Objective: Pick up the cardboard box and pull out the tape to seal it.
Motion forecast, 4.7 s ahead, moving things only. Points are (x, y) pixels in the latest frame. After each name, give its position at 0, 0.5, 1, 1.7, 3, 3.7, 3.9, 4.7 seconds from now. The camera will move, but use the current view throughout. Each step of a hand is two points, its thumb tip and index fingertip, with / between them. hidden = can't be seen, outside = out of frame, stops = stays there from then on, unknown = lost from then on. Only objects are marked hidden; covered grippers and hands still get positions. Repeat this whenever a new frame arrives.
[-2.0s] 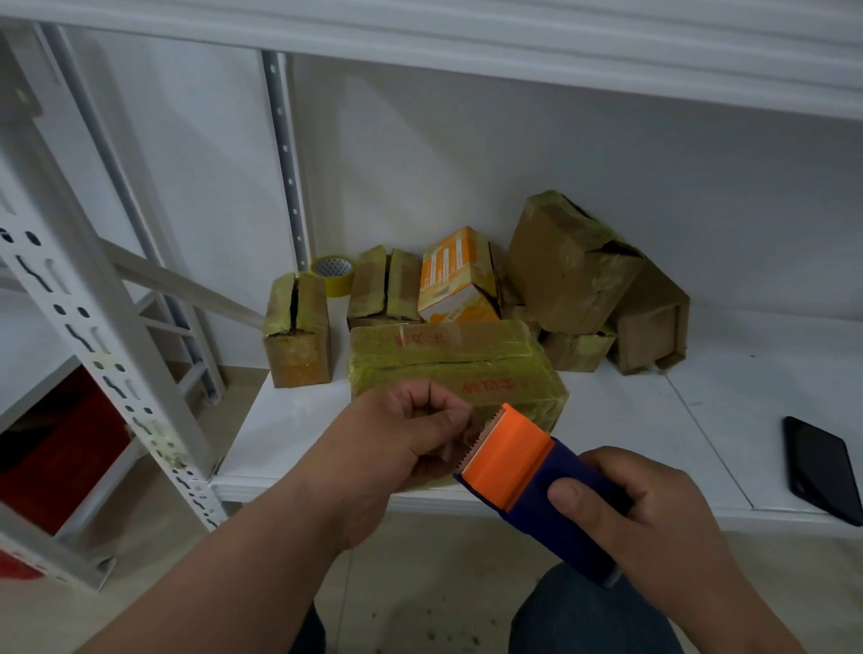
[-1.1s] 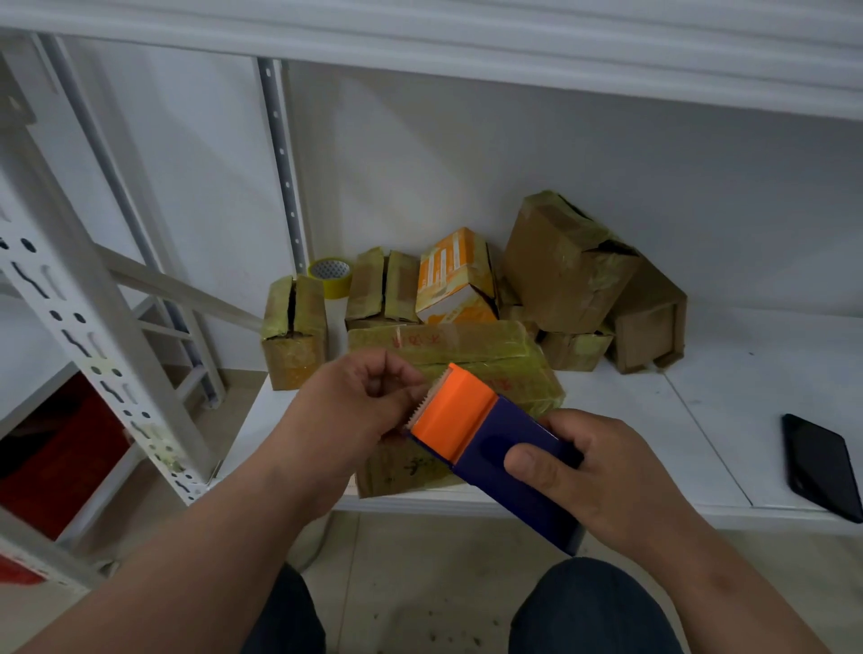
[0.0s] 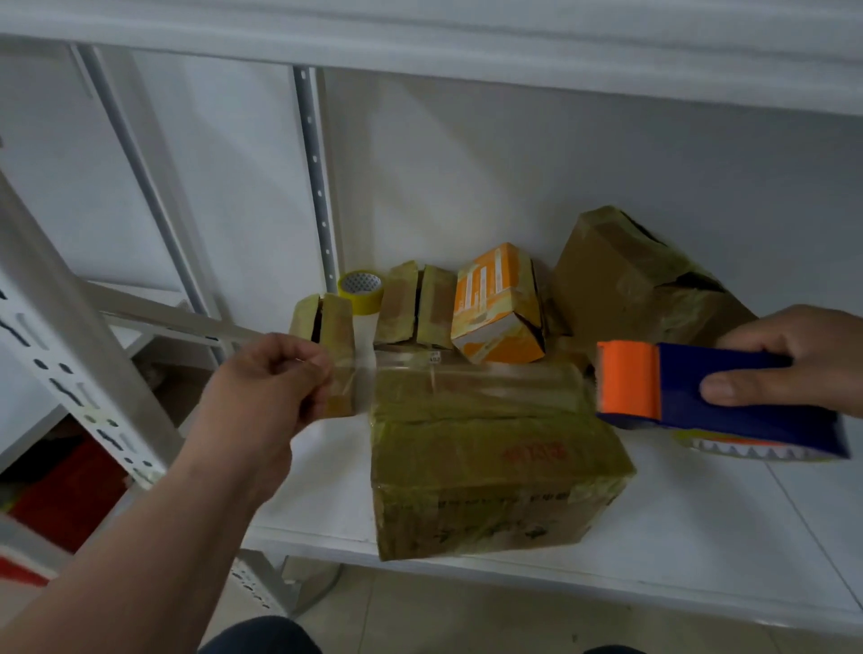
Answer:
blue and orange tape dispenser: (715, 398) (722, 384) (703, 392) (695, 402) (723, 444) (802, 456) (796, 459) (747, 507)
yellow-taped cardboard box with red print: (491, 461) (491, 461) (491, 461) (482, 457) (523, 467) (495, 462) stops
left hand: (318, 363)/(326, 356) (365, 393)/(363, 398) (371, 404)/(367, 415) (380, 414)/(388, 406) (565, 407)/(522, 336) (591, 519)/(554, 394) (594, 522)/(585, 409) (590, 520)/(582, 412)
right hand: (746, 391)/(697, 397) (661, 377)/(696, 389) (636, 374)/(678, 389) (632, 385)/(683, 398) (653, 412)/(712, 429) (752, 416)/(778, 440) (747, 432)/(769, 452) (683, 464)/(705, 486)

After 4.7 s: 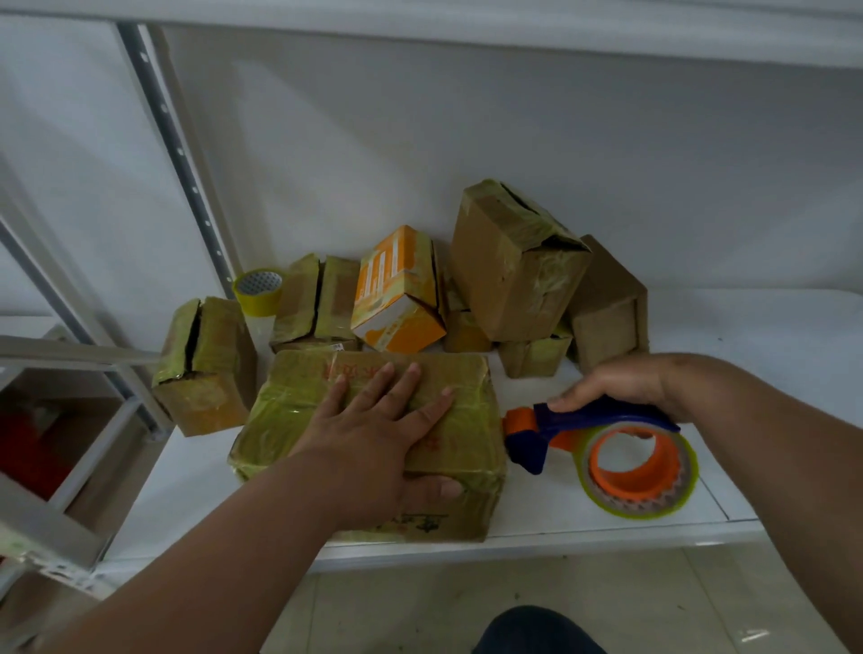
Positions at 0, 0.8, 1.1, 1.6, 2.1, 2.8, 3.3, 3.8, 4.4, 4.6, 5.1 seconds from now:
blue and orange tape dispenser: (607, 448) (618, 460) (622, 467) (591, 461) (574, 508) outside outside outside (649, 584) (644, 533) (625, 485)
yellow-taped cardboard box with red print: (375, 445) (378, 453) (392, 471) (403, 472) (383, 477) stops
left hand: (460, 487)/(456, 383) (459, 517)/(446, 425) (416, 536)/(437, 428) (343, 517)/(402, 422) (400, 453)/(405, 430) (409, 559)/(405, 557) (356, 513)/(408, 563) (348, 542)/(360, 562) (238, 438)/(243, 440) (268, 435)/(273, 438) (288, 446)/(290, 452)
right hand: (550, 418)/(576, 435) (583, 422)/(612, 452) (593, 428)/(623, 462) (572, 430)/(602, 462) (598, 516)/(582, 491) outside/(547, 616) outside/(545, 640) outside/(473, 643) (658, 610)/(646, 561) (628, 538)/(641, 524) (569, 465)/(603, 467)

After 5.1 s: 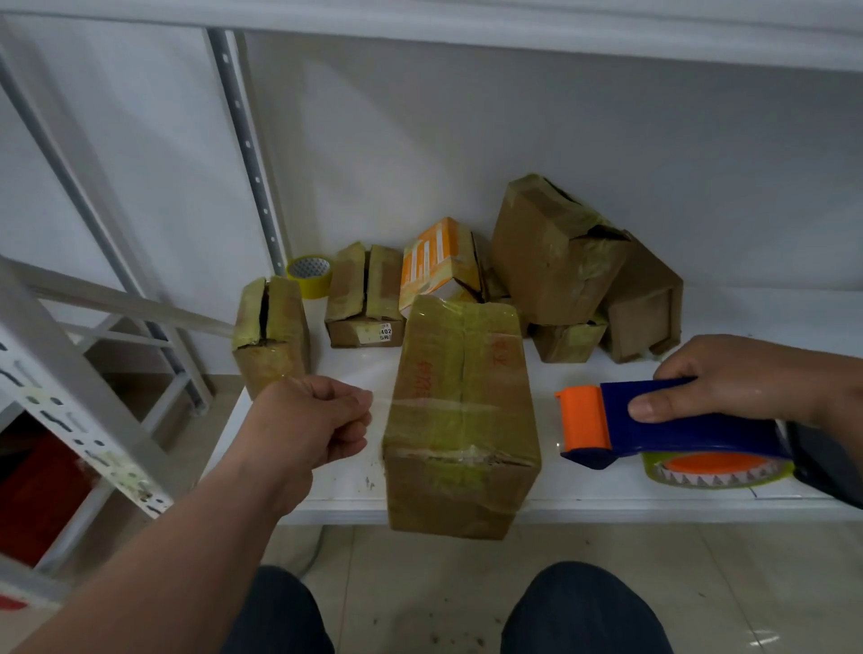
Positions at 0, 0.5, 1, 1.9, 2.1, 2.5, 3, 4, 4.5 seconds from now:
blue and orange tape dispenser: (674, 430) (642, 443) (640, 448) (646, 452) (649, 447) (642, 458) (637, 486) (683, 462) (644, 428)
yellow-taped cardboard box with red print: (461, 417) (461, 417) (461, 417) (472, 414) (473, 414) (473, 413) (470, 412) (443, 420) (408, 408)
left hand: (369, 397)/(370, 402) (376, 422)/(388, 423) (375, 444)/(361, 393) (521, 471)/(542, 403) (521, 470)/(541, 405) (523, 473)/(543, 404) (515, 463)/(549, 413) (409, 463)/(466, 409) (419, 485)/(453, 412)
right hand: (630, 406)/(649, 423) (603, 416)/(620, 434) (596, 422)/(622, 439) (596, 418)/(621, 440) (589, 417)/(626, 428) (598, 427)/(608, 442) (596, 457)/(611, 472) (655, 425)/(679, 456) (627, 397)/(646, 427)

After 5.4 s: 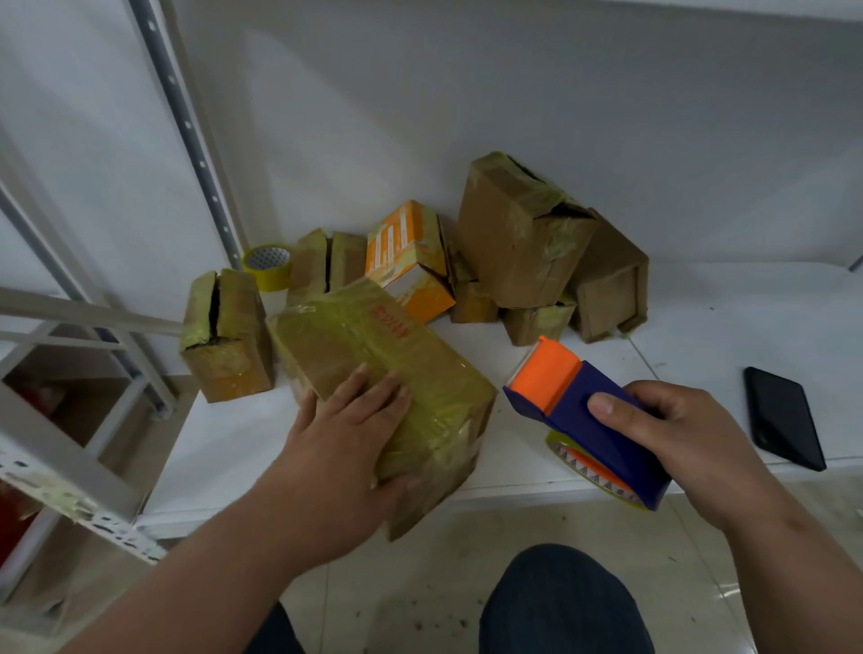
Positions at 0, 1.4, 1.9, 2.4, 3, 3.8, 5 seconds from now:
blue and orange tape dispenser: (591, 422) (534, 488) (510, 451) (598, 370) (576, 353) (558, 380) (574, 420)
left hand: (426, 469)/(411, 369) (427, 438)/(435, 440) (381, 414)/(390, 423) (300, 402)/(310, 397) (300, 413)/(311, 403) (322, 415)/(325, 428) (457, 456)/(448, 365)
right hand: (581, 399)/(595, 424) (565, 492)/(540, 459) (490, 467)/(511, 440) (554, 349)/(590, 372) (556, 340)/(564, 355) (526, 364)/(548, 375) (571, 410)/(555, 418)

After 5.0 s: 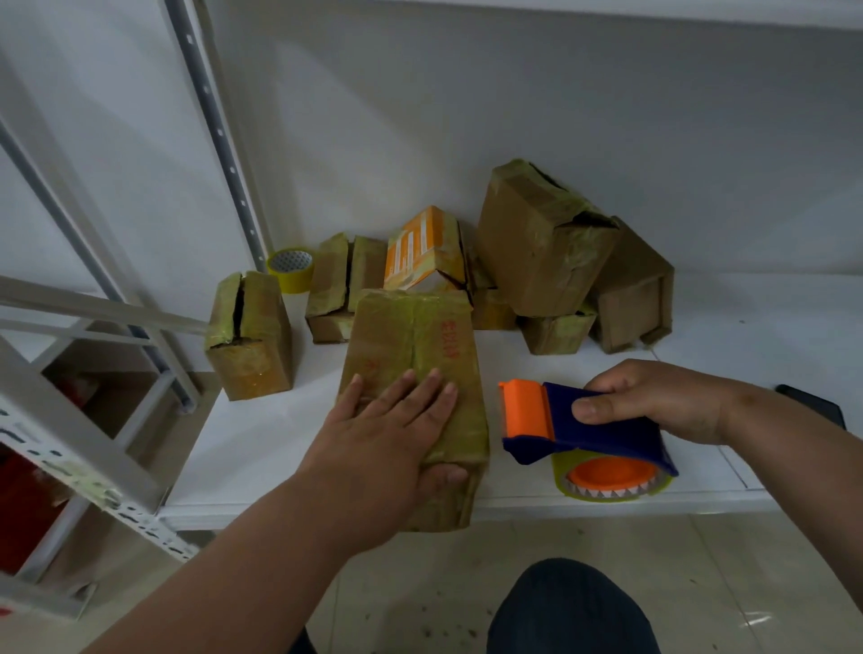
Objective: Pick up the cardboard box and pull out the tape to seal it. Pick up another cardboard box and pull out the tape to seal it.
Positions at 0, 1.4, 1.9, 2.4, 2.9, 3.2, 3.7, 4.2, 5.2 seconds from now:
blue and orange tape dispenser: (589, 434) (589, 452) (551, 464) (668, 491) (849, 502) outside (852, 392) (816, 338) (667, 328)
yellow-taped cardboard box with red print: (414, 409) (412, 408) (412, 415) (505, 415) (675, 435) (745, 395) (737, 326) stops
brown cardboard box with white shipping label: (545, 240) (545, 240) (545, 240) (545, 240) (545, 240) (545, 240) (545, 240) (552, 230) (513, 233)
left hand: (468, 466)/(462, 373) (448, 416)/(422, 333) (385, 412)/(386, 399) (473, 422)/(488, 409) (662, 411)/(642, 414) (733, 367)/(713, 363) (724, 317)/(721, 313) (640, 230)/(635, 179) (547, 223)/(534, 181)
right hand: (586, 425)/(570, 431) (544, 420)/(583, 446) (533, 428)/(570, 468) (666, 452)/(702, 517) outside/(841, 526) outside outside/(832, 403) (832, 330)/(801, 366) (675, 312)/(680, 358)

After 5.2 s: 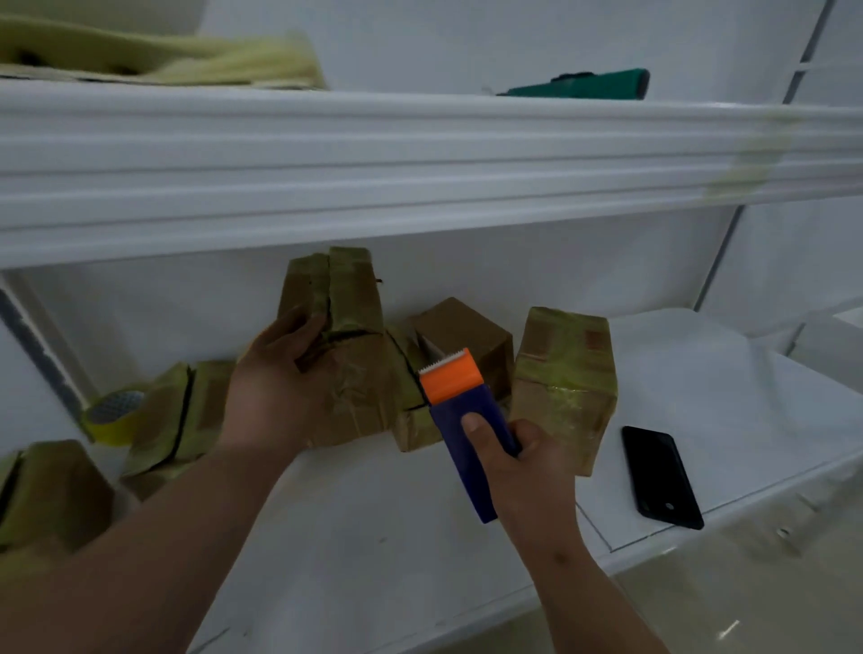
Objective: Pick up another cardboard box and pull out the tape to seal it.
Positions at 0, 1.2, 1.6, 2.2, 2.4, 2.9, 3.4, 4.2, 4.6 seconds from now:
blue and orange tape dispenser: (468, 429) (338, 506) (342, 543) (346, 553) (340, 549) (334, 560) (312, 573) outside outside
brown cardboard box with white shipping label: (333, 347) (219, 648) outside outside outside outside outside outside outside
left hand: (335, 348)/(319, 306) outside/(183, 563) outside/(226, 612) outside/(221, 588) outside/(212, 584) outside/(210, 585) outside/(207, 578) (59, 596)/(142, 568) outside
right hand: (468, 414)/(487, 456) (333, 494)/(355, 518) (335, 526)/(362, 552) (337, 536)/(371, 560) (336, 535)/(366, 554) (327, 549)/(360, 561) (306, 576)/(345, 567) outside outside

